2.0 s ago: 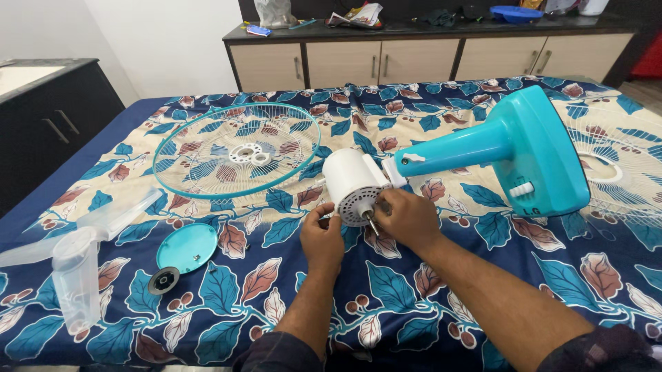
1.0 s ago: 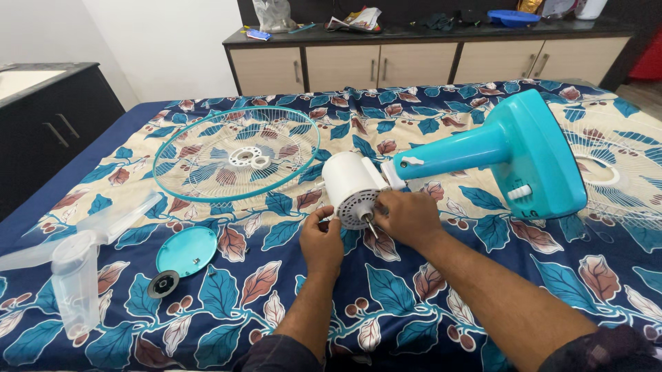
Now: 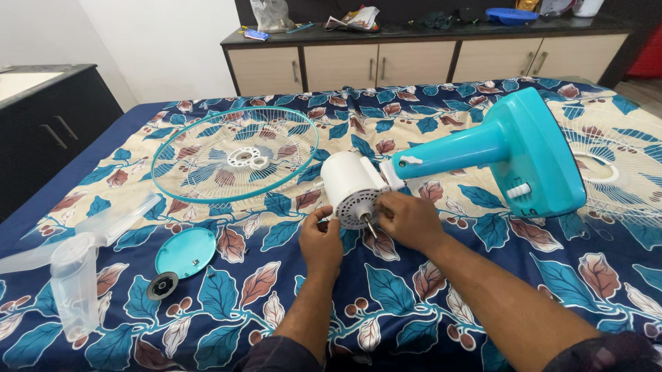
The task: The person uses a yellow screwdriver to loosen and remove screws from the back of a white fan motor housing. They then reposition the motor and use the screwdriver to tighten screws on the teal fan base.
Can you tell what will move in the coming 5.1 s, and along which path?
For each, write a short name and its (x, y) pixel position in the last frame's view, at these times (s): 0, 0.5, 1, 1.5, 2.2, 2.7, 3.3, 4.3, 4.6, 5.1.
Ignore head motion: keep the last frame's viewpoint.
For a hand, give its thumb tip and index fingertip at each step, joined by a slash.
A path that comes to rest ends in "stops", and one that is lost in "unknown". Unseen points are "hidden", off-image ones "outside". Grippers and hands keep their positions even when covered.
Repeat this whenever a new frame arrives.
yellow screwdriver: hidden (444, 247) (444, 247) (444, 247) (444, 247) (444, 247) (418, 234) (382, 232) (380, 232) (373, 230)
small silver screw: (326, 218) (324, 224) hidden hidden (221, 258) hidden hidden hidden hidden hidden
left hand: (336, 219)/(330, 210) (336, 222)/(323, 220) (365, 235)/(363, 236) (369, 234)/(361, 235) (229, 255)/(223, 256) (268, 233)/(257, 229) (359, 227)/(358, 228) (383, 245)/(365, 210) (390, 265)/(376, 221) (381, 256)/(372, 231)
right hand: (379, 214)/(380, 206) (370, 239)/(380, 234) (379, 238)/(377, 232) (380, 238)/(378, 236) (376, 241)/(378, 236) (386, 230)/(386, 224) (428, 249)/(430, 240) (393, 233)/(381, 232) (388, 226)/(375, 230) (381, 232)/(361, 236)

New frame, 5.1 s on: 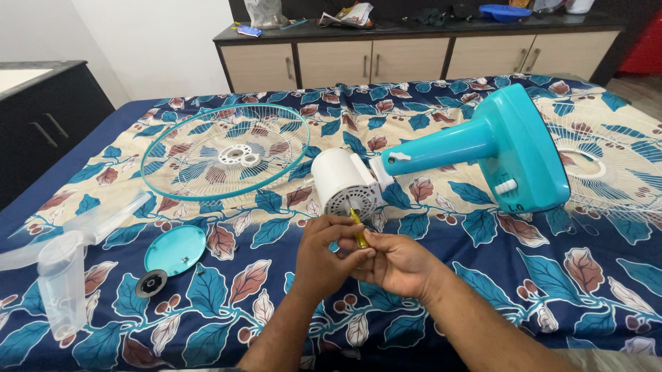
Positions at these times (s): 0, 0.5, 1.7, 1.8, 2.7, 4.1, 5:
yellow screwdriver: (359, 229) (362, 231) (369, 211) (370, 211) (370, 218) (369, 220) (374, 209)
left hand: (369, 255)/(359, 230) (368, 253)/(362, 231) (334, 241)/(325, 208) (335, 242)/(324, 209) (338, 240)/(325, 208) (353, 225)/(321, 196) (338, 236)/(327, 208)
right hand: (369, 231)/(349, 235) (370, 229)/(359, 233) (372, 214)/(375, 219) (371, 214)/(373, 216) (365, 218)/(369, 210) (377, 216)/(372, 228) (372, 213)/(381, 211)

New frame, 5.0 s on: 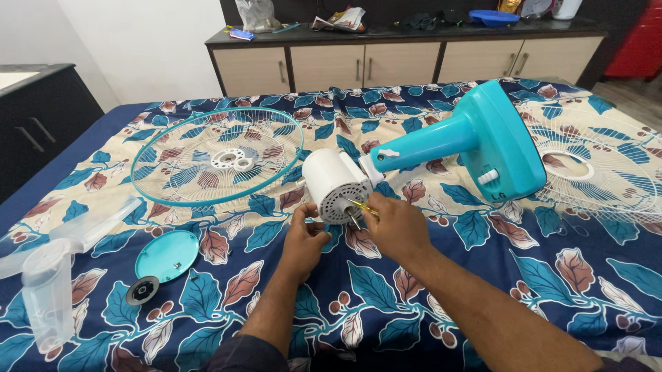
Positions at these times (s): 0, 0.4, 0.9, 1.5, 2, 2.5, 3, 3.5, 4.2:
yellow screwdriver: (365, 209) (355, 208) (367, 209) (261, 346) (302, 296) (332, 259) (355, 231) stops
left hand: (330, 236)/(318, 209) (329, 237)/(318, 208) (319, 225)/(312, 207) (242, 191)/(237, 185) (161, 175)/(172, 176) (266, 180)/(259, 177) (347, 218)/(354, 229) (350, 210)/(353, 222) (347, 207)/(353, 220)
right hand: (364, 213)/(372, 210) (362, 215)/(357, 206) (353, 213)/(369, 222) outside/(268, 366) (267, 360)/(266, 363) outside/(290, 371) (355, 239)/(348, 241) (358, 244)/(350, 244) (370, 232)/(350, 243)

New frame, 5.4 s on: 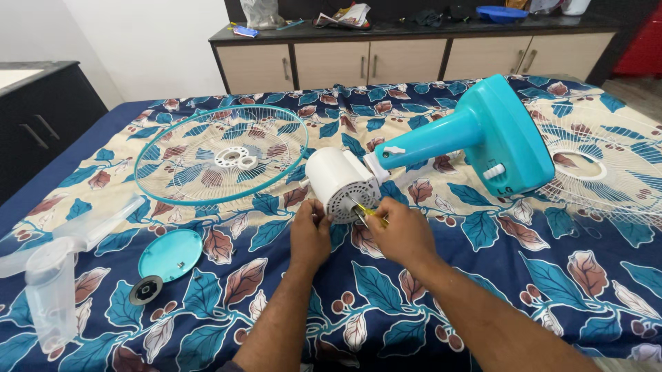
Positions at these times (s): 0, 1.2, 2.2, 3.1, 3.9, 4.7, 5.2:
yellow screwdriver: (371, 214) (356, 208) (371, 220) (358, 205) (369, 207) (367, 204) (363, 200)
right hand: (368, 216)/(378, 218) (361, 214)/(367, 215) (376, 214)/(372, 220) (367, 215)/(366, 209) (366, 209)/(379, 214) (369, 201)/(380, 213) (363, 204)/(375, 203)

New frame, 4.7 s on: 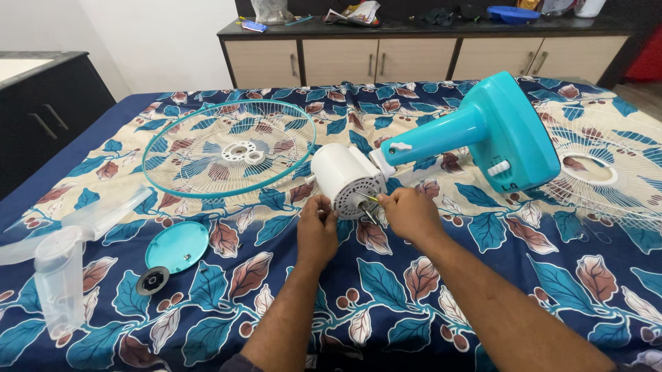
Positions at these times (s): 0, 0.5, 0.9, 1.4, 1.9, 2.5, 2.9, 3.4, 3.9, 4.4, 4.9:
yellow screwdriver: (375, 199) (373, 195) (369, 198) (369, 213) (373, 222) (371, 205) (379, 201) (369, 198) (379, 206) (375, 202) (369, 198)
left hand: (336, 211)/(330, 204) (336, 212)/(329, 204) (337, 214)/(328, 205) (379, 244)/(331, 185) (384, 247)/(329, 187) (339, 210)/(331, 199) (339, 211)/(331, 200) (340, 211)/(334, 199) (341, 212)/(334, 199) (340, 215)/(333, 202) (359, 220)/(331, 197)
right hand: (379, 197)/(389, 209) (373, 199)/(384, 199) (373, 204)/(380, 208) (369, 226)/(372, 209) (381, 211)/(373, 231) (381, 204)/(380, 216) (377, 203)/(385, 203) (374, 212)/(377, 207) (376, 210)/(389, 210) (378, 200)/(383, 216) (374, 210)/(381, 207)

